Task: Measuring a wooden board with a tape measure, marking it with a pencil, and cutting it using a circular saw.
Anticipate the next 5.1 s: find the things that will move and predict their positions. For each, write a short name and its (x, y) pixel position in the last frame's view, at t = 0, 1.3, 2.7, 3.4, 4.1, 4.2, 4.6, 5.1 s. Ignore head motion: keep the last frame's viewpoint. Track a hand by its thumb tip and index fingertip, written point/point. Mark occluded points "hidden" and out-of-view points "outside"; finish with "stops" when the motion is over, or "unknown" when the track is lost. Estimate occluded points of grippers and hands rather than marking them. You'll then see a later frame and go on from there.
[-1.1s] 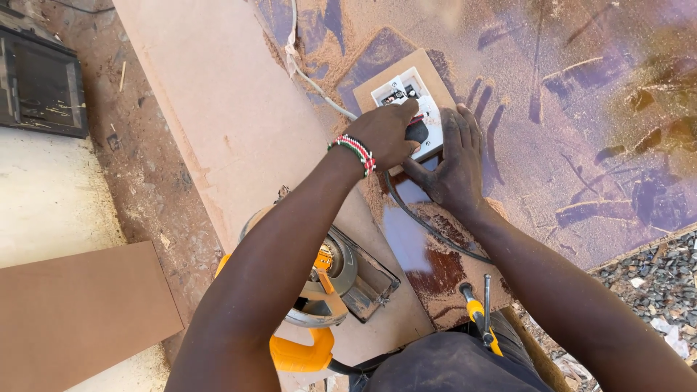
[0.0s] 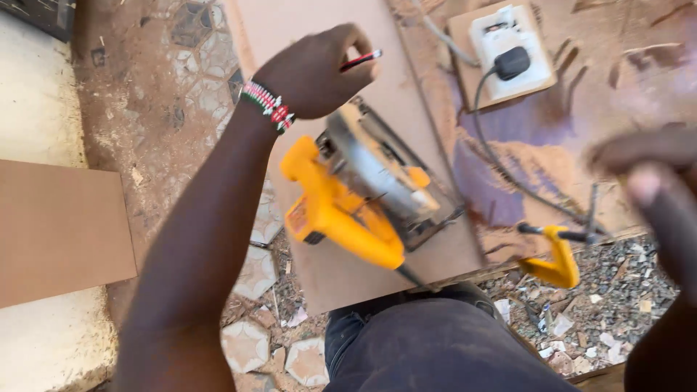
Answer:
yellow circular saw: (365, 191) (357, 186) (387, 189) (383, 188) (371, 180) stops
white extension socket on a wooden base: (507, 52) (507, 52) (525, 39) (522, 49) (523, 35) (525, 24) (517, 10) (517, 19)
red pencil: (363, 59) (310, 88) (514, 58) (498, 59) (470, 49) (474, 33) (471, 46) (532, 4)
left hand: (370, 68)/(360, 61) (328, 88)/(324, 87) (519, 81)/(501, 64) (504, 73)/(477, 67) (461, 46)/(446, 55) (462, 42)/(454, 49) (468, 45)/(453, 51) (504, 35)/outside
right hand: (617, 180)/(580, 160) (314, 241)/(327, 221) (325, 240)/(333, 222) (326, 244)/(341, 219) (322, 244)/(336, 217) (324, 244)/(338, 220) (321, 245)/(334, 219) (321, 242)/(332, 219)

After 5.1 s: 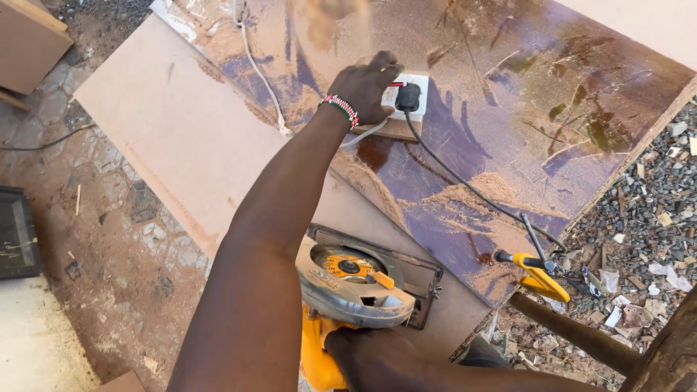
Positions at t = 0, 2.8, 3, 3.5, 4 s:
red pencil: (395, 84) hidden (50, 368) outside outside
left hand: (389, 113)/(398, 69) outside (42, 367)/(69, 369) outside outside
right hand: outside/(334, 357) (214, 351)/(203, 337) (136, 334)/(144, 314) outside outside

